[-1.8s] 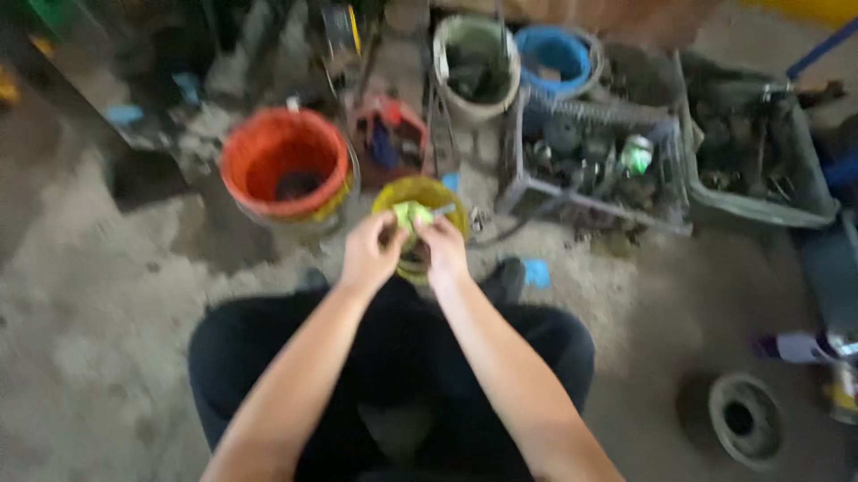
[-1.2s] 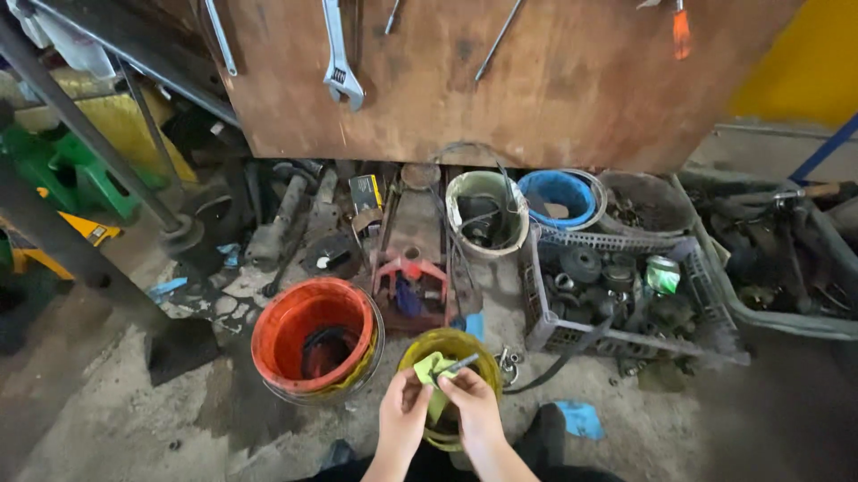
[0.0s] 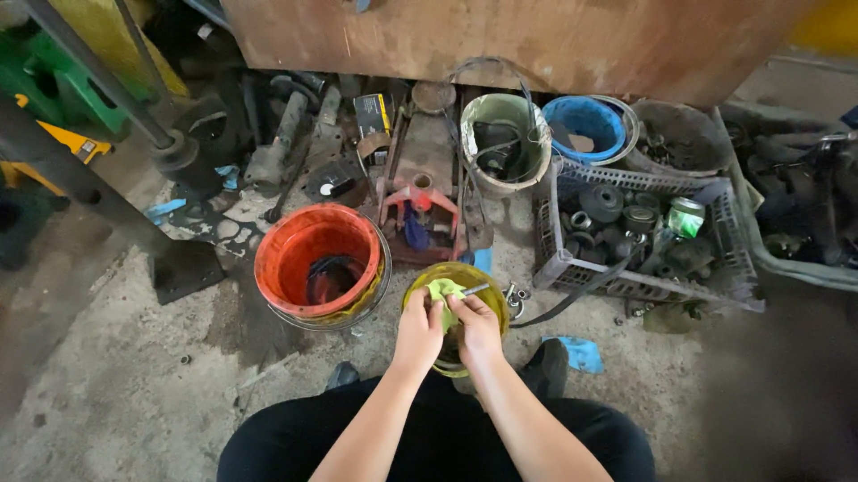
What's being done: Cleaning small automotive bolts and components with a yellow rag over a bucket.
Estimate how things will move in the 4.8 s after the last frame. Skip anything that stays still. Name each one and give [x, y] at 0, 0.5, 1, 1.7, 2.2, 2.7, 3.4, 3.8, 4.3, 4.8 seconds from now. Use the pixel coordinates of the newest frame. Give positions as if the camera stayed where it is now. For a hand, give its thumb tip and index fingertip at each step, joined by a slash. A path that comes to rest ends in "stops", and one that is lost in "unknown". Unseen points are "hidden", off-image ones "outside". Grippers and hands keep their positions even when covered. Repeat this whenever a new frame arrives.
yellow rag: [445, 297] [443, 294] [441, 295] [442, 295] [450, 298] [486, 299] [523, 290] [538, 286] [597, 314] [590, 309]
grey steel bolt: [471, 291] [473, 291] [471, 286] [471, 285] [477, 281] [504, 269] [541, 288] [527, 284] [524, 288] hidden
left hand: [438, 301]/[432, 290] [438, 302]/[434, 288] [430, 293]/[431, 286] [436, 299]/[430, 293] [448, 301]/[447, 292] [479, 333]/[482, 317] [484, 337]/[486, 329] stops
right hand: [454, 299]/[452, 293] [453, 296]/[455, 288] [454, 292]/[453, 289] [462, 291]/[456, 283] [482, 284]/[470, 279] [502, 274]/[494, 274] [540, 292]/[547, 284] [543, 297]/[545, 294] [536, 300]/[544, 296] [529, 293]/[542, 289]

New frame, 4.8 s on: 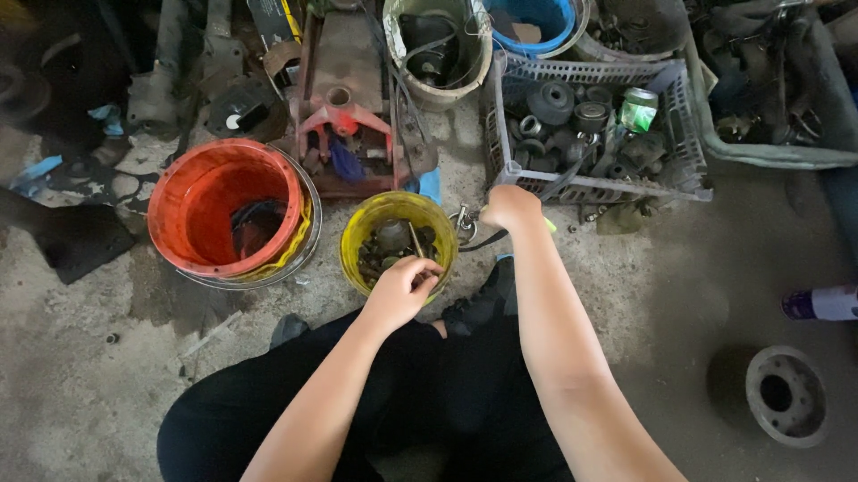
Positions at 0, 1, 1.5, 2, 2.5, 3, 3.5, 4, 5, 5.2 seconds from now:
yellow rag: [548, 225] [475, 187] [474, 186] [493, 224] [499, 224] [493, 218] [475, 209] [445, 233] [512, 190] [506, 188]
grey steel bolt: hidden hidden hidden hidden hidden hidden [446, 223] [392, 243] [492, 202] [484, 204]
left hand: [438, 280]/[440, 271] [436, 281]/[439, 272] [436, 282]/[440, 272] [436, 282]/[439, 272] [435, 283]/[438, 273] [436, 283]/[438, 273] [421, 261]/[417, 234] [379, 242]/[386, 235] [389, 245]/[395, 235] [391, 245]/[397, 238]
right hand: [484, 217]/[498, 210] [458, 191]/[481, 191] [455, 191]/[481, 187] [457, 191]/[482, 187] [470, 187]/[487, 185] [471, 209]/[479, 189] [473, 239]/[468, 211] [427, 234]/[432, 229] [491, 202]/[496, 189] [489, 198]/[493, 188]

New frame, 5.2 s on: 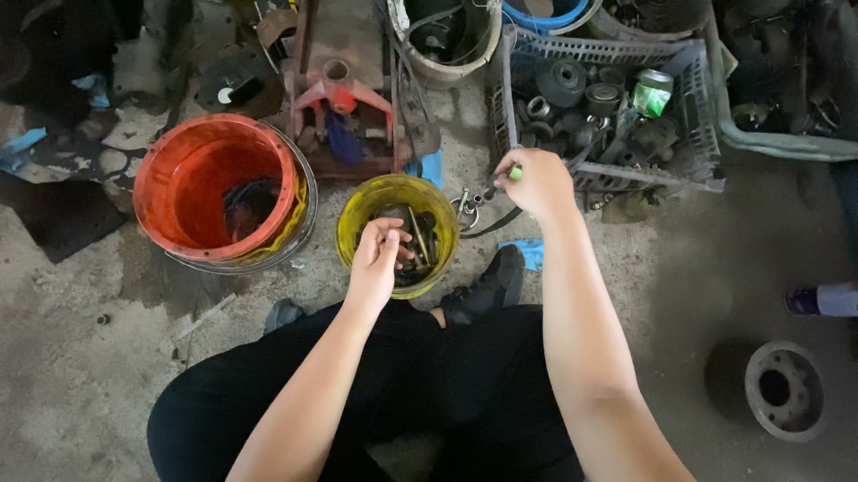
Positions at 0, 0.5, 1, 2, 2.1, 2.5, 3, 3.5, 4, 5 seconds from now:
yellow rag: [515, 174] [501, 176] [498, 178] [507, 211] [507, 211] [510, 212] [510, 211] [508, 212] [506, 210] [510, 205]

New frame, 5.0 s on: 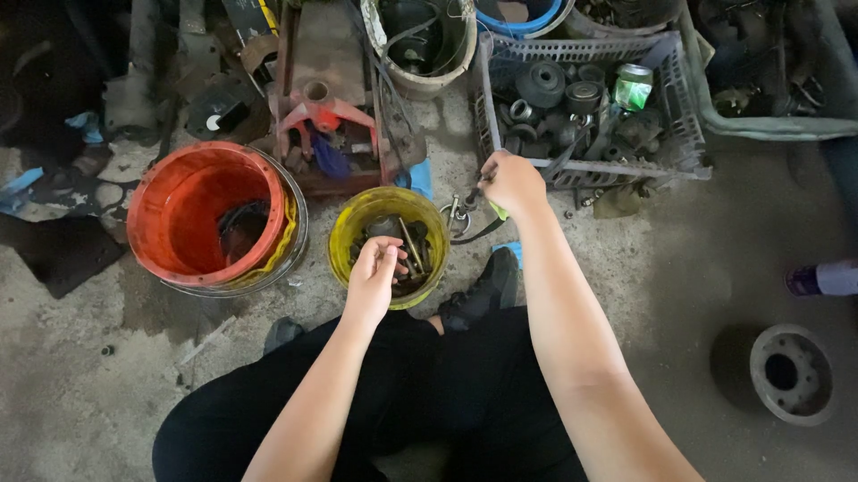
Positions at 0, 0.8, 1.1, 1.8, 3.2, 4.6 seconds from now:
yellow rag: [497, 209] [499, 209] [497, 210] hidden [465, 262] [472, 243]
short silver bolt: [461, 217] [461, 217] [461, 217] [461, 217] hidden [437, 231]
right hand: [482, 186]/[488, 175] [491, 183]/[487, 176] [488, 186]/[486, 179] [464, 201]/[465, 196] [444, 246]/[458, 240] [449, 225]/[465, 217]

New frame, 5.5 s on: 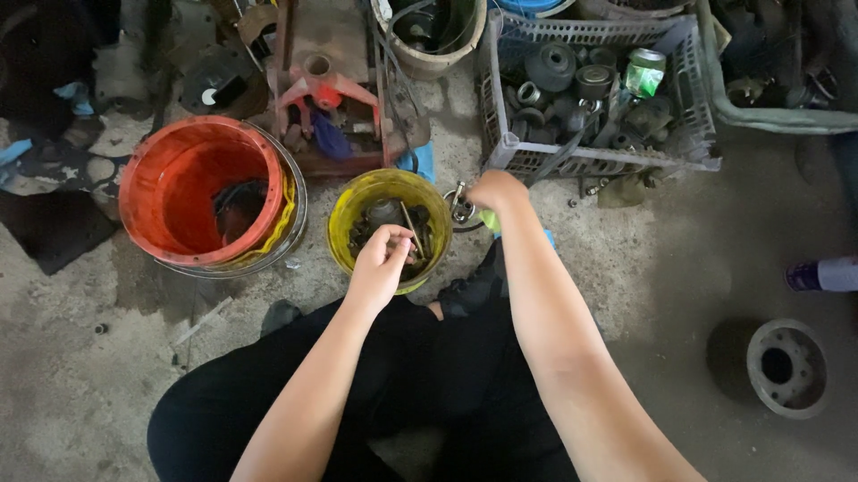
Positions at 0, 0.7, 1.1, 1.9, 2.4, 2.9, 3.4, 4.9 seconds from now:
yellow rag: [489, 218] hidden hidden hidden hidden hidden [454, 194] [526, 178]
long silver bolt: [457, 195] [457, 195] [457, 195] [451, 192] [450, 188] [455, 181] [404, 183] [492, 176]
left hand: [407, 240]/[412, 237] [408, 240]/[412, 237] [408, 240]/[411, 237] [410, 239]/[413, 237] [411, 240]/[413, 238] [411, 240]/[414, 238] [406, 238]/[396, 210] [387, 229]/[385, 211]
right hand: [473, 195]/[483, 196] [453, 178]/[482, 197] [449, 189]/[469, 190] [448, 191]/[453, 185] [450, 194]/[445, 188] [460, 174]/[461, 168] [437, 156]/[433, 157] [498, 174]/[500, 159]

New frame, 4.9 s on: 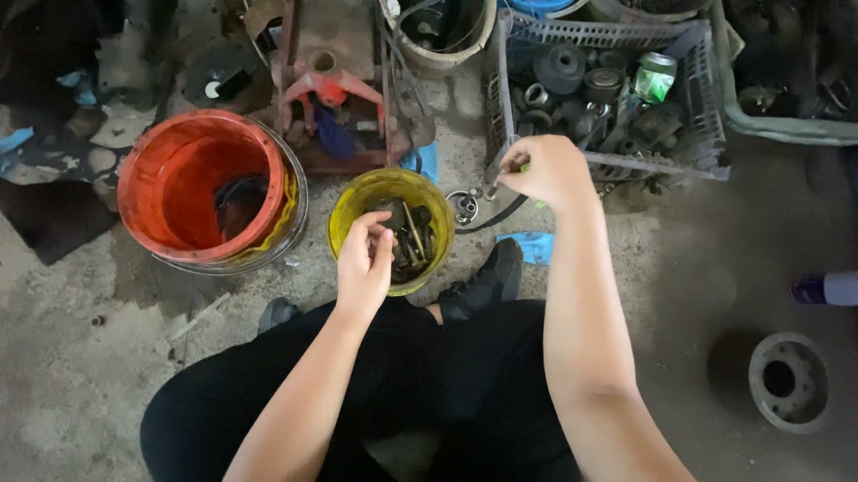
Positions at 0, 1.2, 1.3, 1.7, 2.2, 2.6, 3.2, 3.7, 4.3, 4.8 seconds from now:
yellow rag: [531, 185] [516, 204] [515, 204] [514, 204] stops
long silver bolt: [497, 183] [477, 184] [477, 183] [477, 184] [474, 195] stops
left hand: [390, 233]/[388, 215] [397, 238]/[391, 219] [396, 238]/[391, 219] [397, 238]/[393, 220] [398, 238]/[396, 222] [400, 239]/[396, 224] [400, 240]/[398, 225] stops
right hand: [503, 181]/[505, 165] [479, 186]/[486, 172] [480, 185]/[485, 172] [481, 185]/[485, 170] [483, 195]/[484, 181] [483, 198]/[485, 183] [480, 199]/[485, 182] [480, 200]/[483, 182] [480, 198]/[482, 184] [476, 206]/[481, 184]

